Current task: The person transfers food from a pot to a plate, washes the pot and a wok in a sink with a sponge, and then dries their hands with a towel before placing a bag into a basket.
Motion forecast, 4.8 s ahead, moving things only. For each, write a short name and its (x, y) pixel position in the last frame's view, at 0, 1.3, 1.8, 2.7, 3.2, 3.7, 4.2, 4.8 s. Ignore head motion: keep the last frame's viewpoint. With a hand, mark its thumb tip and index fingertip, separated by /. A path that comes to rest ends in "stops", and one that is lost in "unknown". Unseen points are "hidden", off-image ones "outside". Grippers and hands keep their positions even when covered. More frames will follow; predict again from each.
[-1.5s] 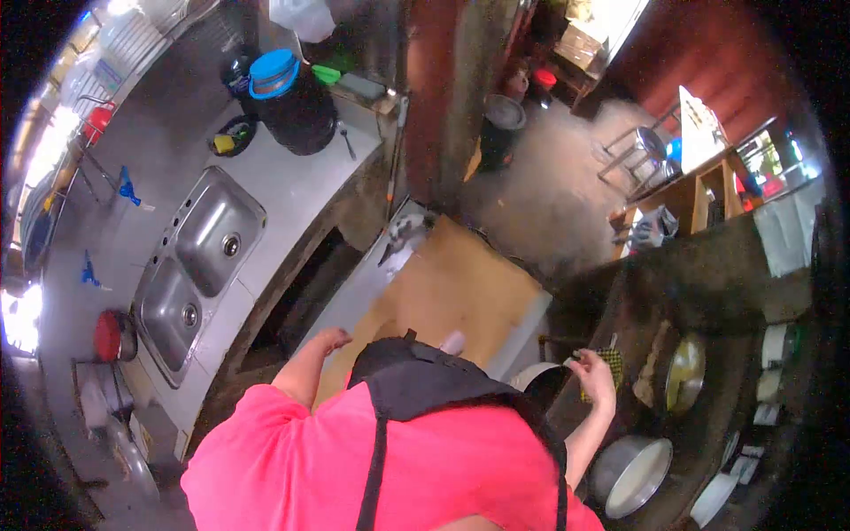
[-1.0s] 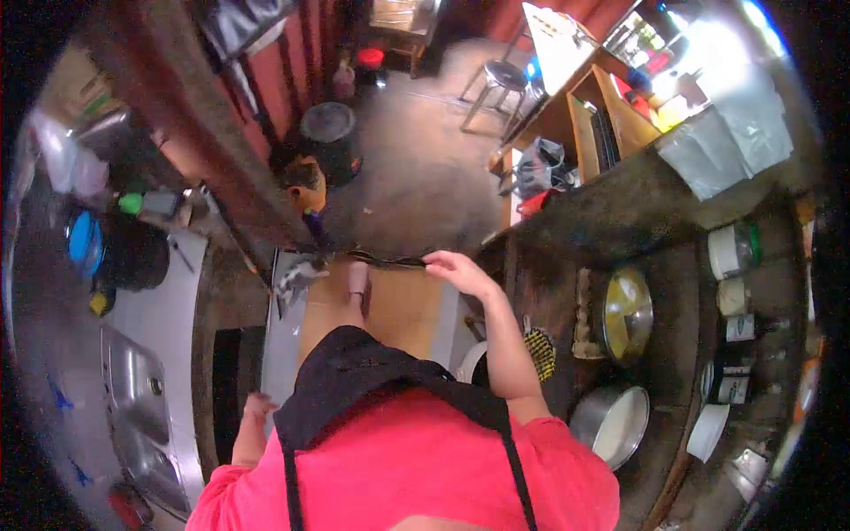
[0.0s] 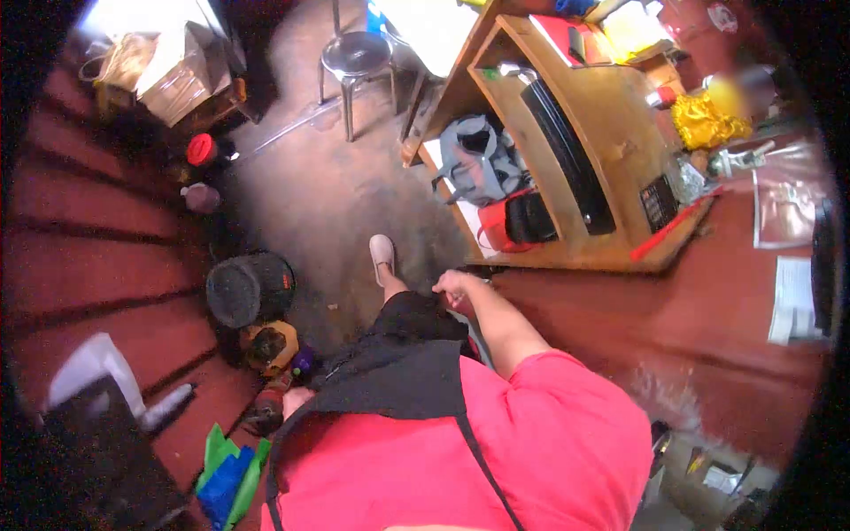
left hand: (307, 386)/(304, 380) (278, 28)/(287, 36) (238, 152)/(233, 152) (272, 283)/(273, 289) (289, 262)/(290, 268) (292, 261)/(293, 268) (290, 252)/(291, 257) (277, 234)/(279, 238)
right hand: (434, 285)/(442, 291) (278, 45)/(284, 42) (375, 165)/(388, 165) (510, 173)/(512, 168) (509, 176)/(508, 175) (514, 181)/(513, 181) (511, 176)/(511, 177) (530, 180)/(528, 181)

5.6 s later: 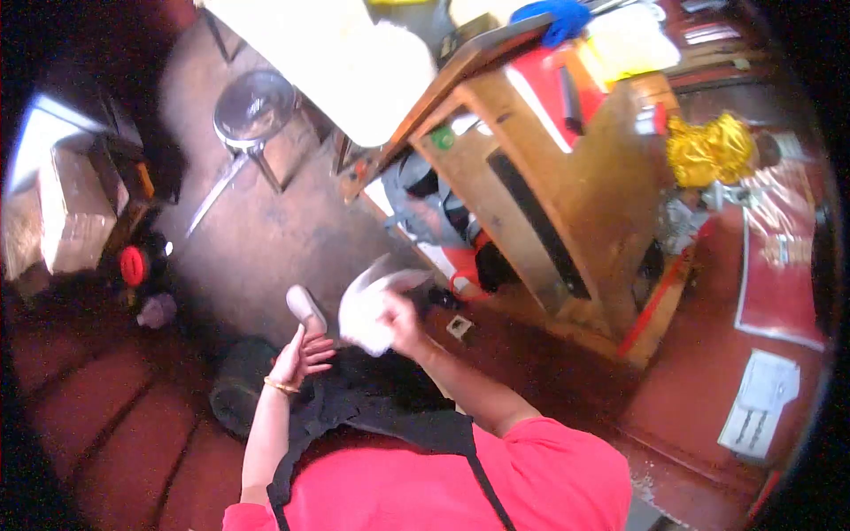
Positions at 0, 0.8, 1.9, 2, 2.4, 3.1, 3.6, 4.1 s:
white towel: (372, 305) (261, 362) outside outside outside (332, 269) (242, 237) (228, 352)
left hand: (300, 326)/(318, 328) (235, 353)/(232, 358) outside outside outside outside (234, 299)/(223, 269) (150, 228)/(189, 212)

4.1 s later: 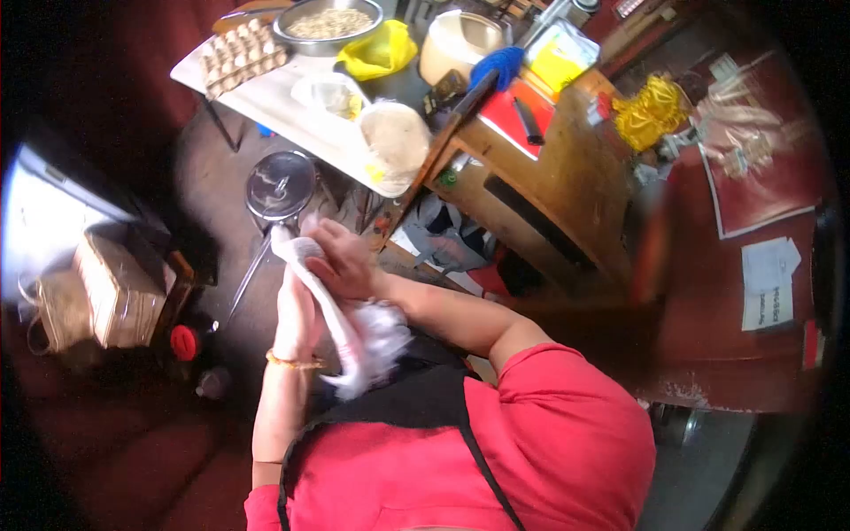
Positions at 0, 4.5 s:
left hand: (288, 250)/(312, 240) (207, 433)/(217, 432)
right hand: (307, 260)/(307, 232) (257, 273)/(261, 278)

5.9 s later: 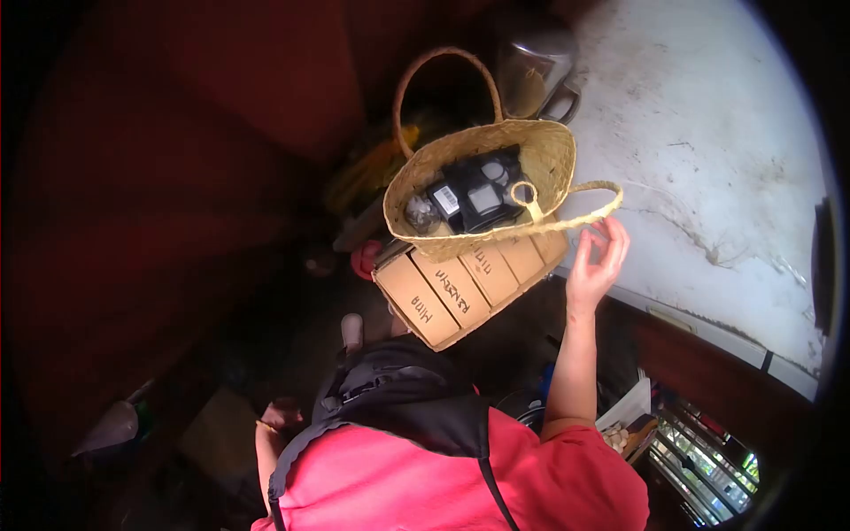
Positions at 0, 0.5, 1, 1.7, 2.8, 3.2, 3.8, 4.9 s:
left hand: (296, 405)/(293, 395) (282, 366)/(281, 366) (280, 365)/(279, 363) (256, 322)/(257, 321) (342, 355)/(334, 353) (356, 374)/(348, 372) (333, 316)/(336, 304) (451, 217)/(471, 196)
right hand: (589, 231)/(607, 211) (602, 224)/(605, 180) (597, 257)/(600, 253) unknown

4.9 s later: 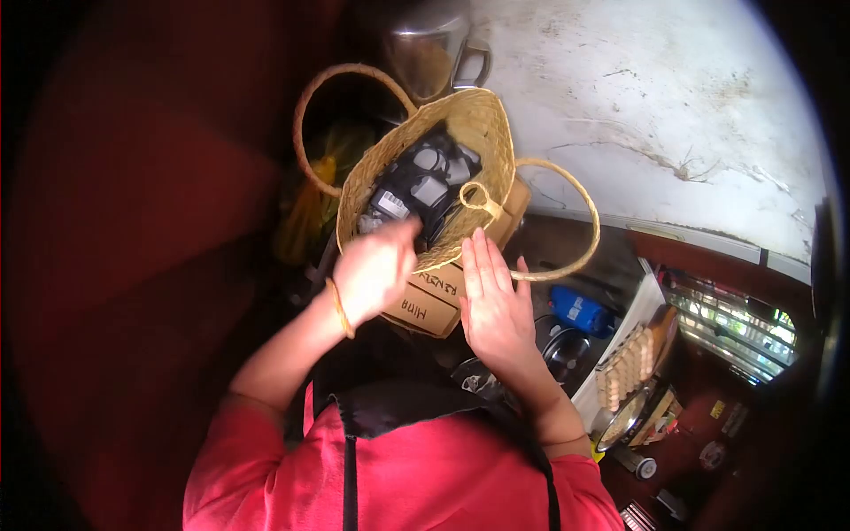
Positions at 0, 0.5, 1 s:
woven straw basket with loop handles: (428, 179) (426, 181) (540, 265)
left hand: (402, 243)/(412, 211) (413, 172)/(439, 149) (513, 274)/(513, 239)
right hand: (473, 291)/(476, 241) (478, 296)/(481, 246) (476, 361)/(480, 339)

